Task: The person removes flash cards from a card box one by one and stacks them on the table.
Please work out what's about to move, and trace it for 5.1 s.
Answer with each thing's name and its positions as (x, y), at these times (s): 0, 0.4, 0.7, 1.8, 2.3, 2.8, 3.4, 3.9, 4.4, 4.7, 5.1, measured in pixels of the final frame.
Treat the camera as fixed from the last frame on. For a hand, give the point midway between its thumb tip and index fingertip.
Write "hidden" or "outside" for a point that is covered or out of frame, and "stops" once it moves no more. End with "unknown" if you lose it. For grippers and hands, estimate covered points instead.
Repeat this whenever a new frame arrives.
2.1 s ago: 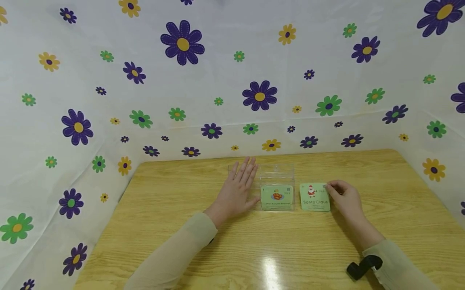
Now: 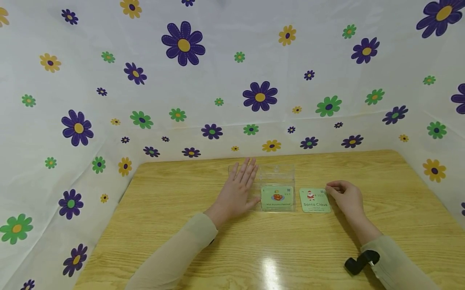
right hand: (314, 184) (314, 183) (313, 183) (302, 181) (296, 181) (290, 182) (286, 184) (281, 184) stops

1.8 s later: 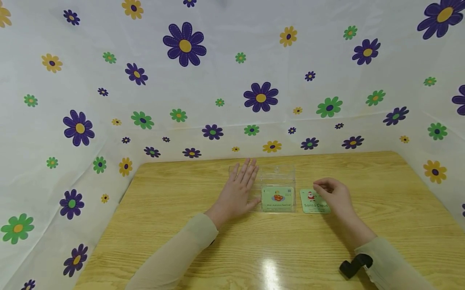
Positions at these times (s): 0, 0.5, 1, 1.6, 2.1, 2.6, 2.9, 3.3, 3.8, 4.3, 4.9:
right hand: (302, 182) (296, 182) (291, 182) (287, 185) (282, 185) stops

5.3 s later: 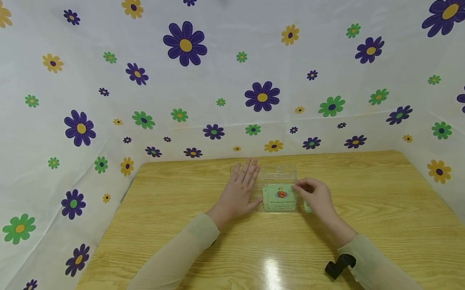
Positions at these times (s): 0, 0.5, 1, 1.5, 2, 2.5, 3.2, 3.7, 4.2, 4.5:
green Mid-Autumn Festival flash card: (281, 196) (282, 195) (283, 192) (285, 190) (289, 189) (292, 189) (297, 190) (302, 192) (308, 195) (311, 195)
right hand: (283, 183) (284, 181) (286, 179) (289, 177) (291, 176) (294, 176) (298, 177) (303, 179) (308, 180) (311, 181)

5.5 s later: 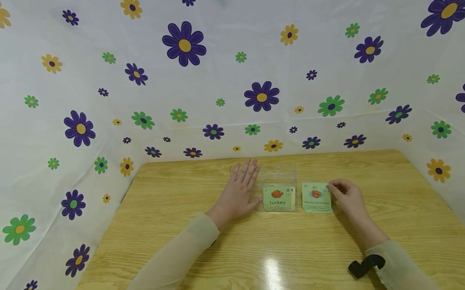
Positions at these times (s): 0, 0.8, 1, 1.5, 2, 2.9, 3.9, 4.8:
green Mid-Autumn Festival flash card: (316, 197) (316, 199) (316, 199) (315, 200) (315, 201) (308, 207) stops
right hand: (315, 183) (314, 183) (313, 183) (314, 183) (314, 183) (314, 182) (304, 183) (293, 184)

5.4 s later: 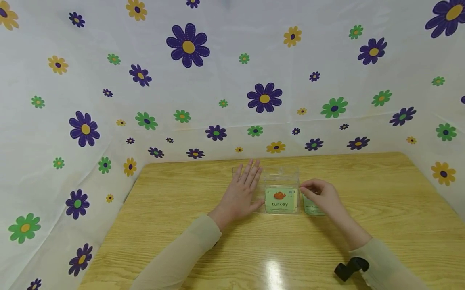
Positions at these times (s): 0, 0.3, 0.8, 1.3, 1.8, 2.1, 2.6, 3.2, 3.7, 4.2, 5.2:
green turkey flash card: (280, 200) (280, 200) (280, 200) (280, 200) (280, 199) (280, 199) (280, 200) (282, 199) (284, 198) (284, 197) (286, 191)

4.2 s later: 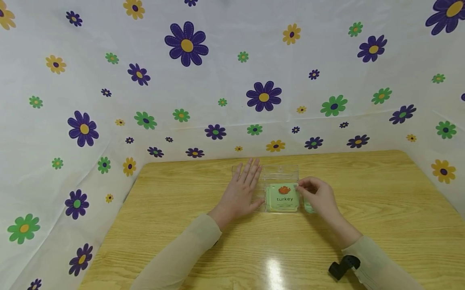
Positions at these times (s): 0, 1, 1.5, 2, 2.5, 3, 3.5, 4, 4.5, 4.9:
green turkey flash card: (284, 196) (286, 190) (289, 189) (293, 189) (297, 190) (303, 191) (308, 192) (313, 192) (315, 193) (317, 195)
right hand: (287, 184) (288, 179) (291, 178) (295, 177) (297, 177) (302, 177) (306, 178) (312, 179) (314, 180) (317, 181)

